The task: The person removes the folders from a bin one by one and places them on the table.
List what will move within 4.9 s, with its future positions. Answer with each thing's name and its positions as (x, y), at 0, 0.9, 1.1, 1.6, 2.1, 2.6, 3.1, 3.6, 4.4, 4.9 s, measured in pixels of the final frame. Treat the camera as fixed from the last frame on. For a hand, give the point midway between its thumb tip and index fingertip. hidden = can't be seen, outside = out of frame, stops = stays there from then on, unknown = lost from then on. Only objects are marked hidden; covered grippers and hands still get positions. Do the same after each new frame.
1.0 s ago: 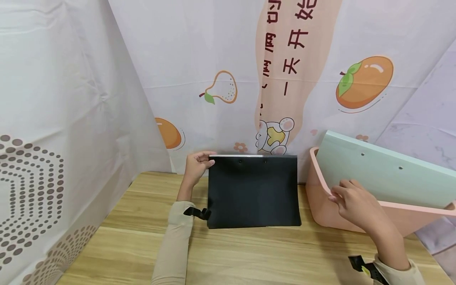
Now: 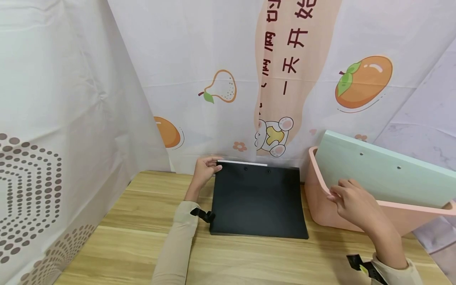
left hand: (221, 164) (224, 168) (225, 168) (224, 168) (225, 168) stops

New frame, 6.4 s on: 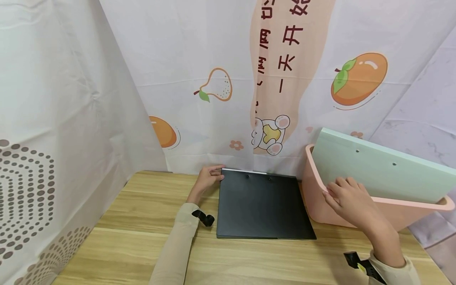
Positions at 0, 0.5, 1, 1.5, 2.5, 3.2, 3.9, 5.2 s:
left hand: (223, 173) (222, 173) (222, 175) (221, 176) (219, 173) (218, 172) (222, 163) (290, 111)

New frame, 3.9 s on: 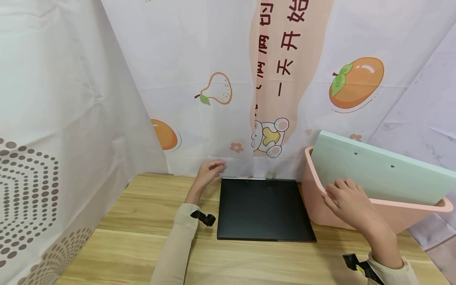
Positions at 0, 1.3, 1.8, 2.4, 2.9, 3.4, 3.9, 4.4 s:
left hand: (222, 165) (288, 113) (305, 121) (317, 129) (322, 134) (320, 138) stops

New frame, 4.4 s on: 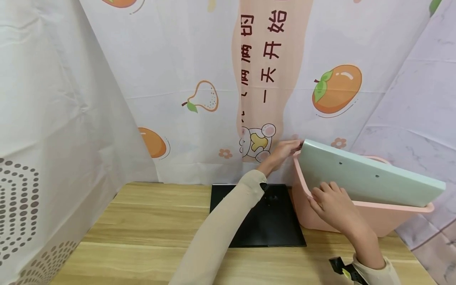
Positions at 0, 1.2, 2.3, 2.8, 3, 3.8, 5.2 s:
mint green folder: (360, 180) (360, 181) (363, 181) (364, 179) (365, 179) (370, 177) (381, 171)
left hand: (304, 142) (310, 146) (311, 146) (314, 143) (314, 143) (316, 141) (330, 129)

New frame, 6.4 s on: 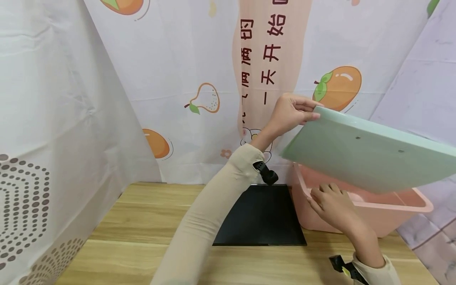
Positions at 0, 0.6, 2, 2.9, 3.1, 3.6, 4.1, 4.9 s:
mint green folder: (368, 154) (356, 145) (322, 137) (301, 138) (296, 140) (281, 143) (264, 146) (245, 150)
left hand: (322, 110) (302, 106) (254, 106) (232, 113) (229, 114) (216, 118) (200, 118) (183, 114)

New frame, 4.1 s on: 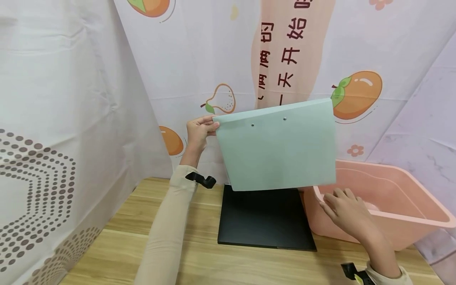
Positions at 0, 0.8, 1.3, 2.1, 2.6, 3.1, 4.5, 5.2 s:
mint green folder: (279, 148) (259, 151) (251, 158) (229, 171) (218, 178) (206, 181) (182, 183) (177, 185)
left hand: (216, 118) (201, 113) (199, 118) (187, 129) (176, 135) (165, 136) (142, 142) (139, 143)

